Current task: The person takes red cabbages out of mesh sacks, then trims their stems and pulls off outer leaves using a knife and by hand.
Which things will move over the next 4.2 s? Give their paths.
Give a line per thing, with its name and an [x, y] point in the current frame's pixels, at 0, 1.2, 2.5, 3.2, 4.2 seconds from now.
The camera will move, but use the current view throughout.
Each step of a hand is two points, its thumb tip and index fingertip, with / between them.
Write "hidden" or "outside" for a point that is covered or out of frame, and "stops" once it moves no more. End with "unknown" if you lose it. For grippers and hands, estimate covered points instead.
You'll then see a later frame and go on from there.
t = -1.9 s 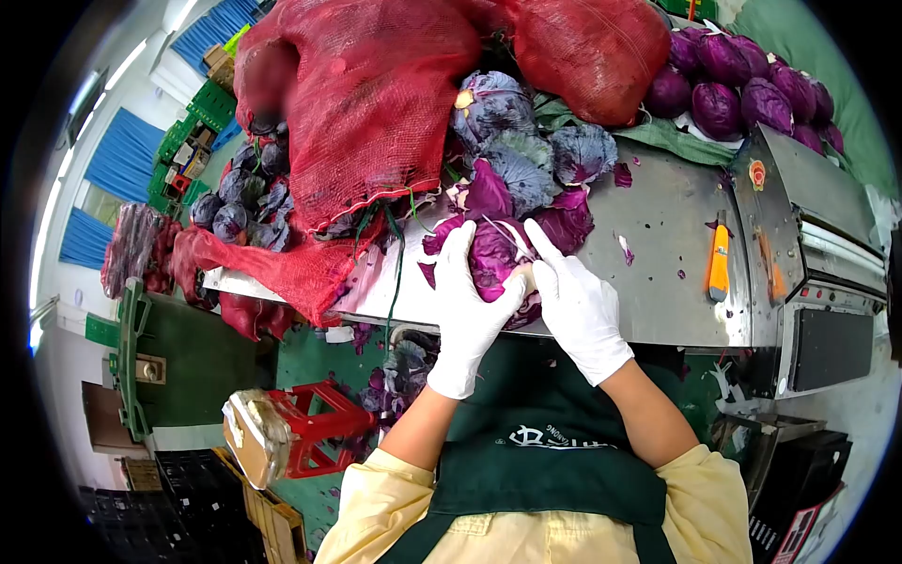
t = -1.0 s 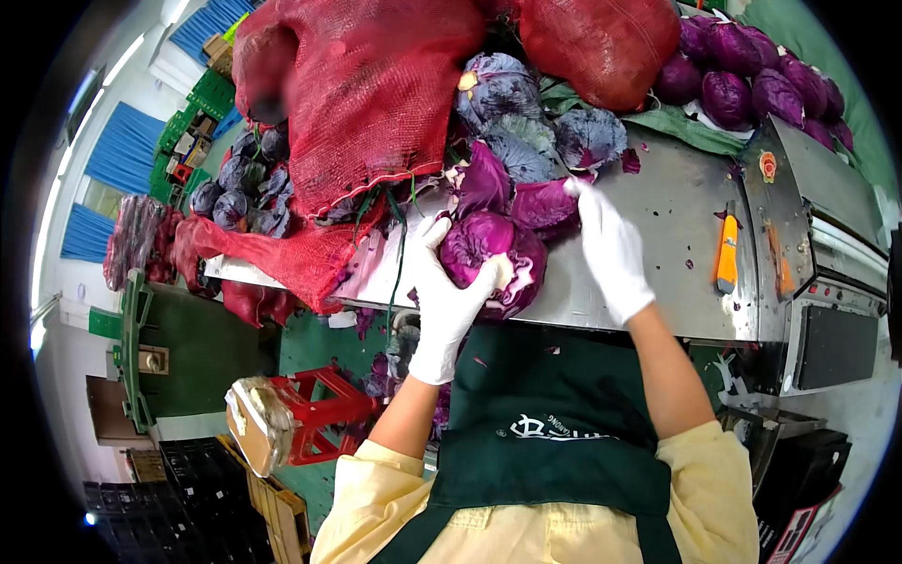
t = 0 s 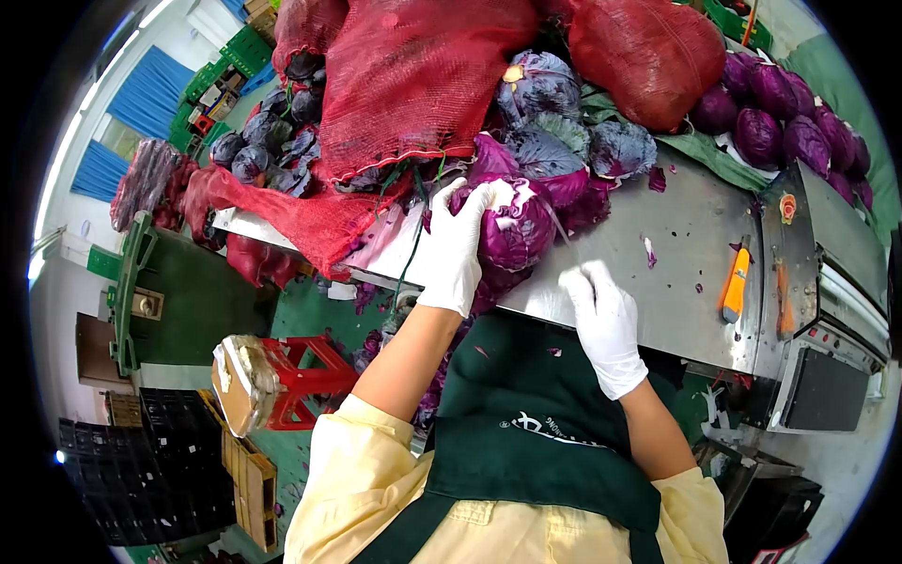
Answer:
red cabbage: [507, 226] [513, 226] [508, 238] [509, 256] [546, 226]
curved knife with wooden handle: [567, 243] [577, 188] [538, 228] [612, 181] [598, 195]
left hand: [482, 188]/[464, 180] [482, 197]/[447, 197] [492, 197]/[488, 177] [495, 252]/[466, 194] [562, 252]/[521, 172]
right hand: [569, 264]/[572, 254] [570, 216]/[581, 222] [553, 250]/[558, 200] [630, 202]/[628, 183] [594, 233]/[592, 207]

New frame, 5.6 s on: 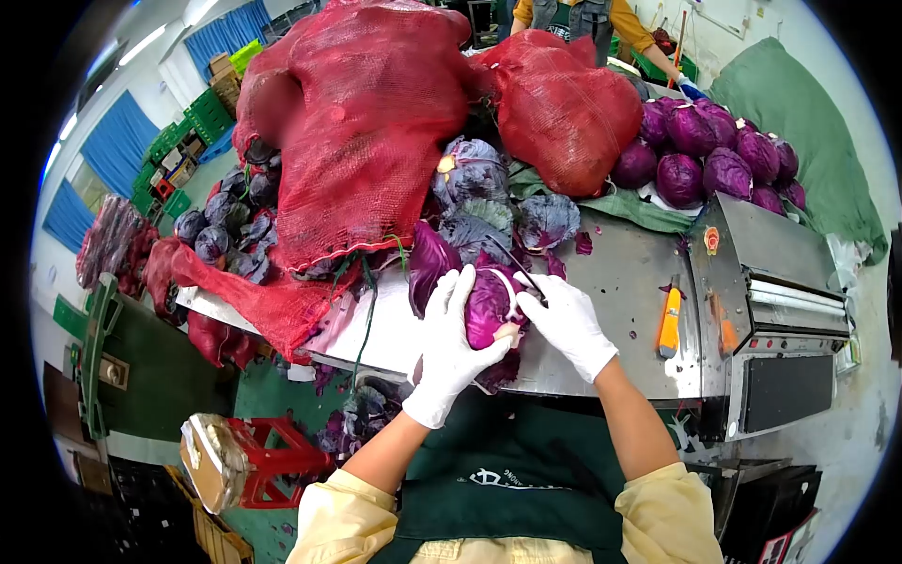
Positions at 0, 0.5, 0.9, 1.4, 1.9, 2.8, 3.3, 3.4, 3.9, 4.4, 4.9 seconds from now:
red cabbage: [489, 306] [501, 324] [484, 343] [492, 344] [482, 357] [486, 352] [478, 354] [460, 353] [501, 356] [506, 365] [520, 365]
curved knife with wooden handle: [523, 272] [530, 292] [543, 249] [509, 305] [536, 267] [520, 297] [523, 302] [528, 281] [516, 276] [520, 289] [525, 303]
left hand: [510, 338]/[470, 269] [517, 351]/[502, 274] [499, 392]/[467, 322] [509, 354]/[490, 311] [484, 382]/[469, 333] [497, 379]/[478, 320] [498, 383]/[482, 323] [501, 383]/[487, 322] [512, 390]/[507, 335] [523, 409]/[536, 365] [531, 426]/[559, 395]
right hand: [521, 296]/[525, 272] [550, 284]/[555, 285] [548, 283]/[550, 259] [528, 317]/[531, 303] [533, 292]/[536, 286] [519, 341]/[534, 299] [525, 321]/[534, 296] [542, 294]/[557, 261] [516, 304]/[529, 297] [512, 312]/[520, 282] [536, 302]/[541, 279]

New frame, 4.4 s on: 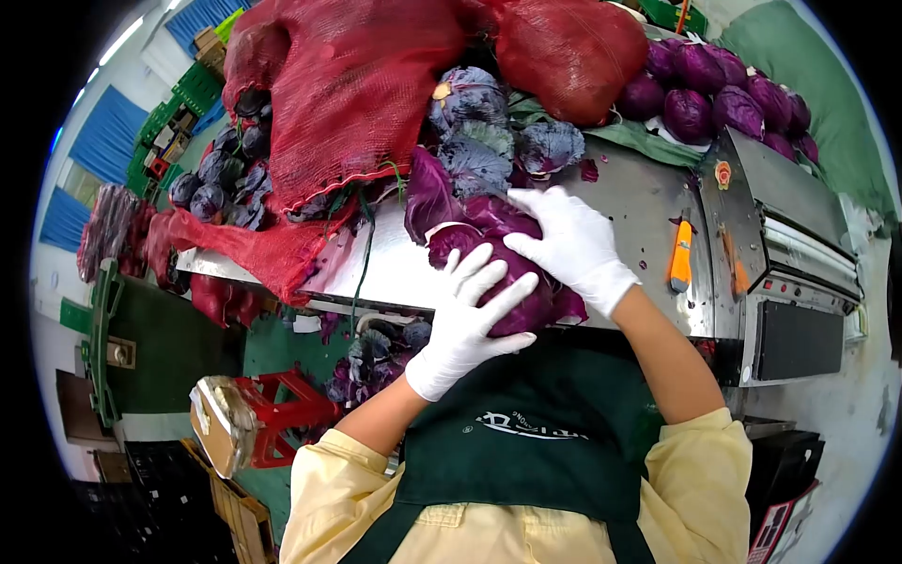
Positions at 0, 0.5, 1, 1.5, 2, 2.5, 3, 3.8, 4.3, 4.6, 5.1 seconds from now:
red cabbage: [507, 290] [522, 291] [509, 290] [522, 292] [518, 285] [439, 267] [382, 239] [665, 130] stops
curved knife with wooden handle: [520, 212] [525, 225] [530, 240] [544, 249] [559, 222] [580, 211] [591, 218] [712, 270] [674, 222] [534, 186] [330, 353]
bunch of purple cabbage leaves: [496, 226] [496, 226] [496, 226] [496, 226] [496, 226] [496, 226] [496, 226] [496, 226] [550, 243] [505, 245] [359, 377]
left hand: [528, 341]/[540, 289] [536, 360]/[565, 323] [515, 329]/[499, 251] [520, 334]/[511, 258] [508, 323]/[509, 242] [396, 255]/[404, 237] [351, 249]/[416, 230] [649, 102]/[654, 120] [573, 312]/[572, 228] [526, 294]/[530, 236] [376, 416]/[356, 380]
right hand: [512, 235]/[520, 205] [537, 222]/[541, 199] [528, 284]/[540, 274] [547, 288]/[554, 282] [568, 260]/[567, 257] [574, 244]/[572, 248] [577, 241]/[578, 235] [684, 285]/[685, 274] [655, 249]/[653, 221] [543, 218]/[526, 198] [360, 373]/[341, 359]

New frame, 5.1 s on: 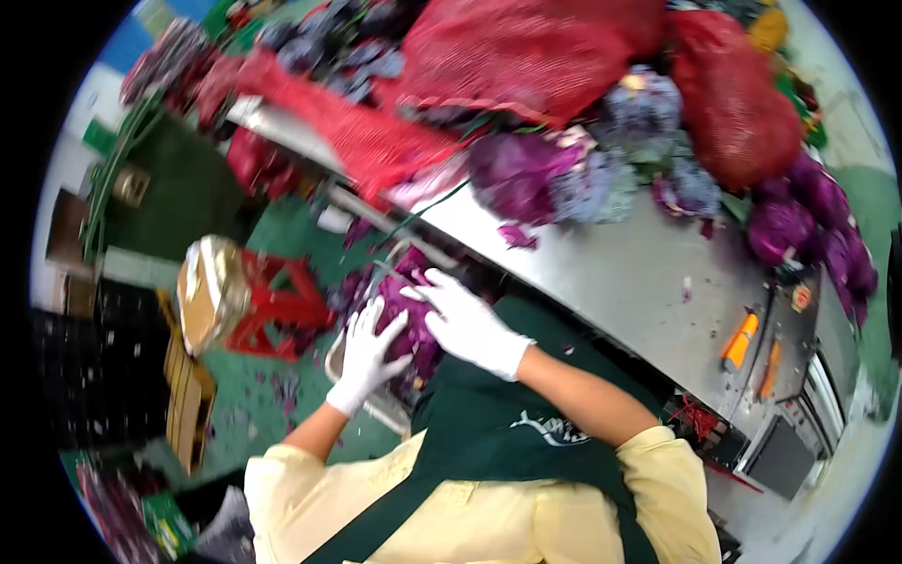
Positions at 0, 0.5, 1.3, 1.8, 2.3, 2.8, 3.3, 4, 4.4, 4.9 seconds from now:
red cabbage: [643, 107] [643, 107] [643, 107] [637, 117] [663, 230] [639, 239] [638, 244] [608, 242] [608, 245] [613, 238]
curved knife with wooden handle: [402, 279] [704, 156] [674, 137] [689, 109] [698, 281] [692, 257] [693, 263] [695, 273] [645, 272] [638, 239]
bunch of purple cabbage leaves: [410, 313] [453, 326] stops
large green-blue cabbage leaf: hidden hidden hidden [652, 179] [700, 288] [705, 267] [723, 203] [768, 252] stops
left hand: [406, 359]/[405, 314] [597, 220]/[607, 157] [409, 274]/[411, 258] [593, 89]/[601, 97] [640, 152]/[636, 152] [648, 210]/[649, 174] [643, 190]/[644, 178] [605, 255]/[593, 181] [600, 272]/[593, 180] [623, 266]/[609, 176]
right hand: [430, 316]/[412, 291] [705, 188]/[703, 161] [671, 145]/[671, 116] [679, 121]/[681, 103] [691, 281]/[684, 258] [676, 275]/[673, 258] [699, 201]/[723, 189] [688, 305]/[703, 266] [641, 288]/[652, 287] [646, 276]/[652, 268]

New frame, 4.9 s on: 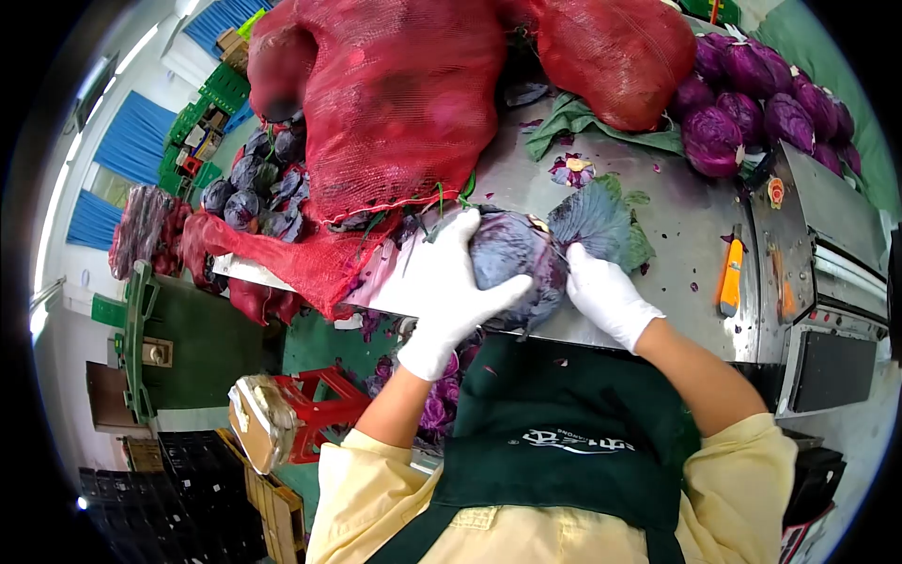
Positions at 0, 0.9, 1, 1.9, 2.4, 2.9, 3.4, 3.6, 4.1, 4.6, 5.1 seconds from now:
red cabbage: [510, 268] [520, 252] [520, 253] [447, 308] [524, 217] [553, 222] [535, 210] [531, 211] [537, 220] [522, 220] [529, 231]
curved knife with wooden handle: [557, 245] hidden hidden [546, 230] [563, 153] [605, 177] [625, 220] [596, 224] [619, 256] [589, 243] [593, 253]
dark blue-purple cabbage leaf: hidden hidden hidden hidden hidden hidden [602, 228] [664, 261] stops
left hand: [530, 289]/[476, 218] [493, 228]/[468, 209] [489, 228]/[467, 205] [439, 319]/[404, 273] [503, 198]/[468, 175] [532, 186]/[503, 168] [529, 170]/[519, 154] [528, 172]/[518, 156] [522, 182]/[508, 150] [504, 181]/[503, 161] [511, 194]/[496, 171]
right hand: [582, 275]/[585, 265] [576, 241]/[575, 239] [579, 248]/[577, 250] [530, 273]/[532, 271] [550, 196]/[557, 155] [577, 207]/[587, 195] [624, 248]/[634, 255] [613, 248]/[625, 253] [620, 290]/[616, 291] [611, 277]/[620, 281] [604, 281]/[601, 284]

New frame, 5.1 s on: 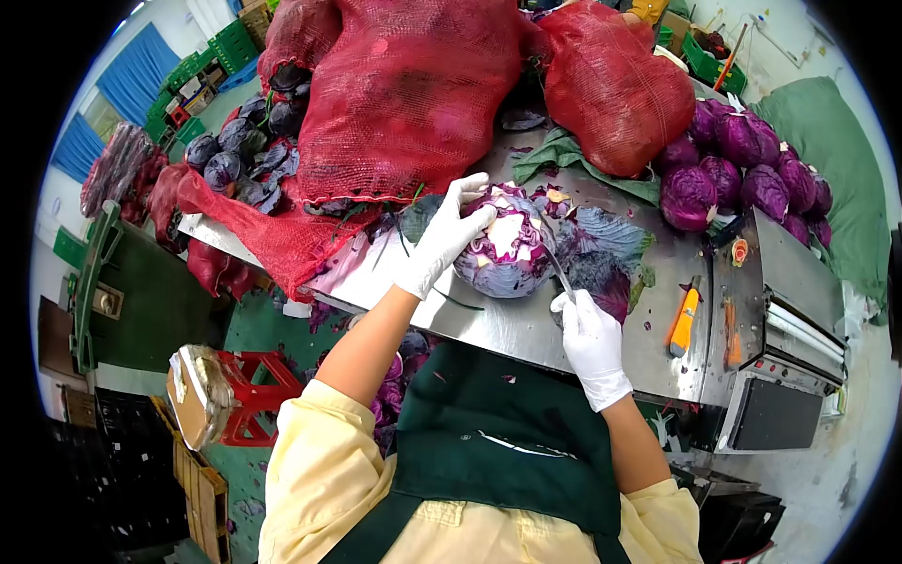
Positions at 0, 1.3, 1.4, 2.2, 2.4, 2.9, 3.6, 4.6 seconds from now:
red cabbage: [505, 244] [526, 246] [528, 245] [523, 246] [518, 249] [520, 251] [507, 271] [483, 279]
curved knife with wooden handle: [560, 275] [600, 305] [581, 292] [580, 290] [565, 264] [555, 256] [561, 213] [498, 252]
left hand: [493, 207]/[482, 184] [518, 231]/[511, 190] [521, 220]/[507, 189] [510, 213]/[498, 190] [501, 225]/[482, 202] [509, 236]/[499, 197] [478, 266]/[469, 216] [482, 284]/[449, 234]
right hand: [566, 302]/[563, 305] [595, 323]/[590, 330] [581, 316]/[578, 324] [594, 320]/[578, 313] [592, 300]/[570, 288] [560, 277]/[567, 237] [566, 222]/[558, 225] [521, 276]/[515, 244]

